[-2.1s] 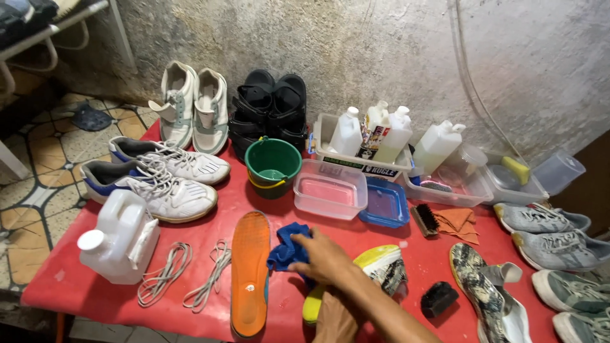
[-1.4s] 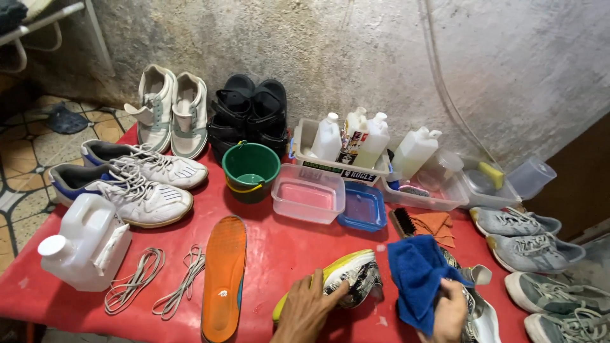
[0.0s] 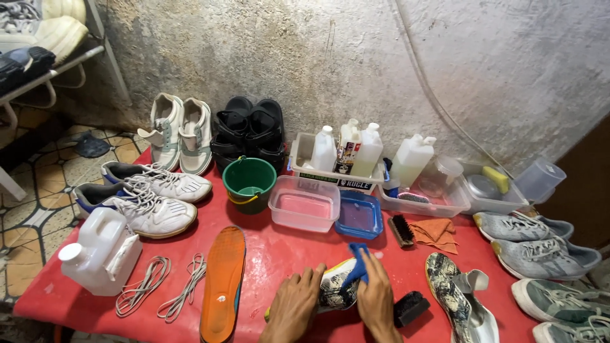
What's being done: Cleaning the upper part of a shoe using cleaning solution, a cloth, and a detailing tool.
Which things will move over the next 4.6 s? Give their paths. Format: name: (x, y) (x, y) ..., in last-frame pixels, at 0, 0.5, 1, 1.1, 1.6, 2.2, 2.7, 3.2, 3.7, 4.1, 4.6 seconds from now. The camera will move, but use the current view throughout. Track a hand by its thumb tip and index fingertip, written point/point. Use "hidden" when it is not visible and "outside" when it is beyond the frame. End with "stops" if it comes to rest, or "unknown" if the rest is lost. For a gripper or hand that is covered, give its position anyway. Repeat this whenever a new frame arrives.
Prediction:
blue cloth: (357, 266) (344, 280) (354, 270) (351, 273) (359, 272) (349, 272) (354, 261) (377, 266) (344, 273) (336, 284) (352, 273)
black-and-white patterned shoe with yellow sole: (326, 289) (322, 294) (322, 288) (319, 290) (321, 290) (316, 299) (324, 292) (327, 289) (323, 289) (322, 292) (327, 290)
left hand: (307, 295)/(322, 266) (310, 295)/(319, 257) stops
right hand: (364, 276)/(364, 249) (338, 308)/(321, 277) (358, 298)/(339, 262) (351, 299)/(330, 268) (359, 294)/(337, 264) (334, 302)/(317, 277) (344, 277)/(353, 268) (379, 268)/(384, 243) (359, 297)/(339, 263) (334, 295)/(328, 271) (351, 276)/(344, 260)

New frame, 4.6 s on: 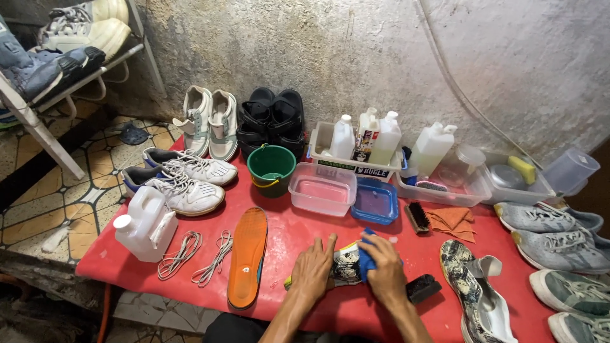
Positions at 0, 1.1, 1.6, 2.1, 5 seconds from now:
blue cloth: (367, 255) (285, 233) stops
black-and-white patterned shoe with yellow sole: (341, 267) (356, 259) (347, 268) (350, 270) (348, 253)
left hand: (323, 277)/(333, 236) (330, 265)/(333, 243) (360, 278)/(332, 253) (337, 278)/(331, 252) (321, 264)/(324, 276)
right hand: (365, 255)/(358, 240) (316, 238)/(331, 214) (429, 295)/(445, 290) (417, 293)/(436, 278) unknown

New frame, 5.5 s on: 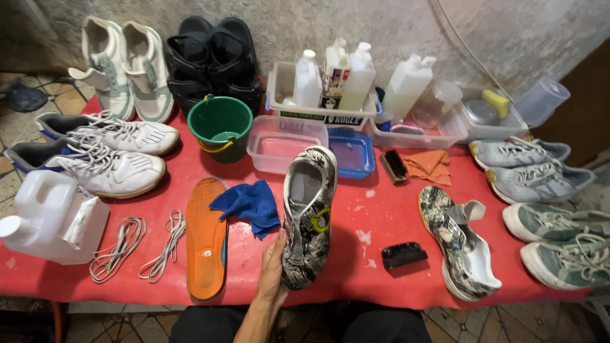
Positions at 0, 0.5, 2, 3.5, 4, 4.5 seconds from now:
black-and-white patterned shoe with yellow sole: (309, 219) (315, 227) (321, 263) (339, 234) (341, 240) (344, 239)
black shoe brush: (404, 256) (404, 256) (396, 251) (384, 257) (382, 265) (380, 268)
left hand: (286, 231)/(299, 236) (296, 239)/(316, 234) (350, 261)/(312, 211) (363, 269)/(363, 221) (364, 271)/(358, 220) (370, 265)/(364, 215)

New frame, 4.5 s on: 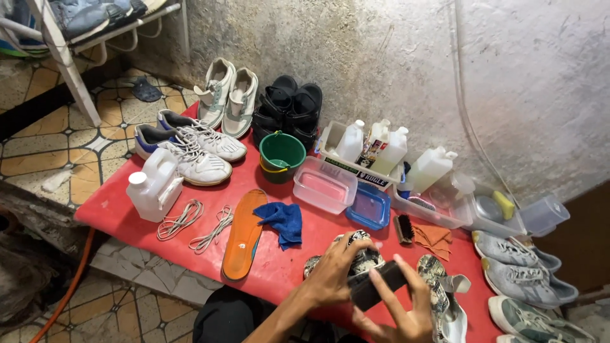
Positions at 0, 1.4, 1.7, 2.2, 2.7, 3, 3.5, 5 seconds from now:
black shoe brush: (378, 285) (417, 272) (401, 274) (395, 272) (397, 274) (395, 273) (390, 271) (396, 275)
left hand: (371, 284)/(377, 246) (366, 286)/(380, 246) (366, 284)/(371, 242) (361, 287)/(368, 246) stops
right hand: (364, 294)/(385, 266) (384, 280)/(410, 259) (380, 283)/(399, 261) (384, 279)/(399, 257) (389, 279)/(401, 257) (399, 276)/(403, 256) (395, 275)/(393, 255) (392, 273)/(391, 261)

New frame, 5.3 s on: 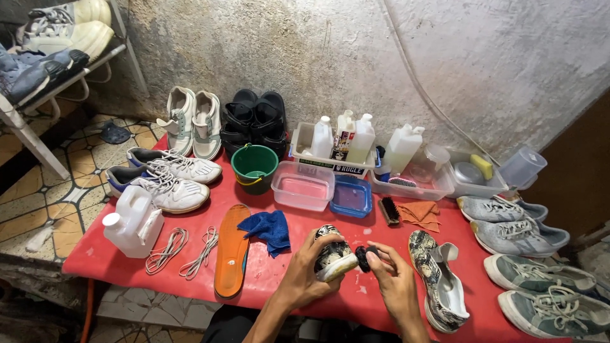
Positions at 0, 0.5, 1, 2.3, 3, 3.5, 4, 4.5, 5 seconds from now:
right hand: (371, 256)/(368, 243) (356, 265)/(368, 239) (352, 263)/(369, 239) (366, 253)/(368, 242) stops

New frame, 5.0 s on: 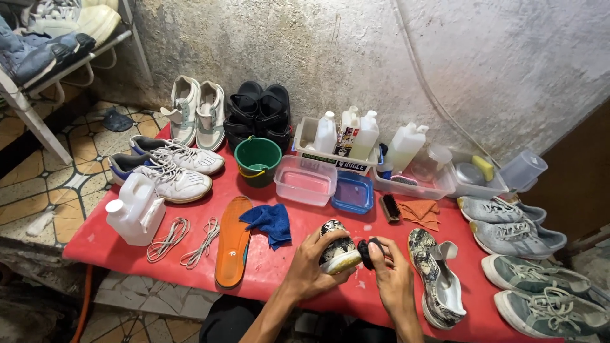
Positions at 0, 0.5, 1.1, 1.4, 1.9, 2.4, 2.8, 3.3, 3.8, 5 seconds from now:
black shoe brush: (370, 252) (368, 252) (362, 256) (357, 261) (373, 251) (376, 252) (357, 266) (370, 258) (375, 250) (346, 272)
left hand: (355, 269)/(348, 235) (353, 267)/(348, 235) (347, 265)/(345, 229) (342, 266)/(345, 229) (349, 267)/(351, 229) (347, 274)/(356, 229) (344, 269)/(356, 228) (349, 271)/(355, 227) (342, 271)/(348, 226) (337, 268)/(344, 223)
right hand: (372, 248)/(370, 241) (371, 253)/(370, 234) (344, 265)/(362, 241) (339, 270)/(357, 246) (343, 265)/(361, 242) (348, 271)/(359, 252) (344, 280)/(354, 257) (348, 276)/(362, 250) (349, 272)/(365, 246) (335, 278)/(348, 256)

